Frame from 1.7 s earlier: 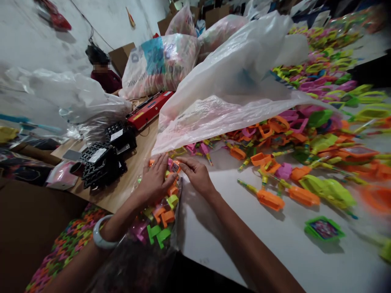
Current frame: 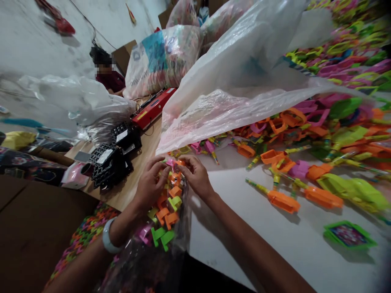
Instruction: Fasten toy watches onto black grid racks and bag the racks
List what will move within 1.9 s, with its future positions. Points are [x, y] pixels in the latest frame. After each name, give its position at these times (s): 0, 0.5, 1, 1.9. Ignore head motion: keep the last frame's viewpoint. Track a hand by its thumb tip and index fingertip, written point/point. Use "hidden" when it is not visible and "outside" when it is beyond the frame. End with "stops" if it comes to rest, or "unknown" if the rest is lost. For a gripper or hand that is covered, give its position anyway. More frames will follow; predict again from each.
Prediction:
left hand: [169, 167]/[169, 168] [175, 175]/[171, 172] [173, 175]/[172, 166] [171, 169]/[171, 173]
right hand: [178, 165]/[178, 159] [177, 171]/[173, 163] [183, 175]/[175, 155] [183, 170]/[182, 156]

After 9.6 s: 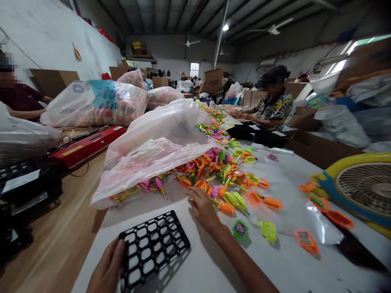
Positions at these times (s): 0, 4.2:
large translucent white plastic bag: [156, 146] [165, 117]
left hand: [118, 244]/[119, 234] [138, 147]/[124, 140]

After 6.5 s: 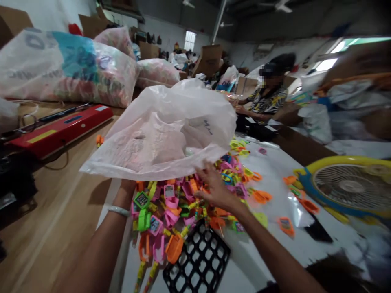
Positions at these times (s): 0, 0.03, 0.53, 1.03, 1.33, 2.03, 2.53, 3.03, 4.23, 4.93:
black grid rack: [199, 262] [199, 262] [199, 262] [186, 258] [176, 282] [172, 287] [179, 292] [176, 283] [178, 291] [179, 288]
orange toy watch: hidden hidden hidden hidden hidden [179, 241] [151, 253] [145, 265] [142, 272] [137, 275]
pink toy watch: hidden hidden hidden hidden hidden hidden hidden hidden [155, 259] [150, 252]
right hand: [193, 191]/[194, 167] [188, 196]/[190, 171] [213, 233]/[208, 204] [198, 282]/[185, 255] outside/[175, 286] [169, 270]/[173, 254] [135, 292]/[143, 276] [137, 284]/[137, 276] [151, 278]/[146, 275] [155, 271]/[159, 254]

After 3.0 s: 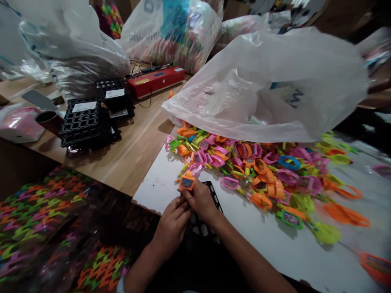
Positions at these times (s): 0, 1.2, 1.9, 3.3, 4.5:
black grid rack: [203, 212] [203, 216] [204, 216] [206, 213] [196, 217]
orange toy watch: [188, 182] [184, 185] [181, 185] [178, 185] [180, 188]
pink toy watch: hidden [197, 182] [193, 178] [187, 179] [190, 187]
pink toy watch: hidden hidden [212, 173] [197, 176] [200, 188]
green toy watch: hidden hidden hidden [214, 170] [211, 187]
left hand: [186, 216]/[195, 209] [184, 192]/[185, 187] [182, 192]/[183, 189] [179, 192]/[181, 187] [178, 193]/[181, 190]
right hand: [180, 188]/[181, 185] [191, 190]/[188, 187] [196, 187]/[199, 183] [201, 177]/[204, 177] [190, 195]/[192, 193]

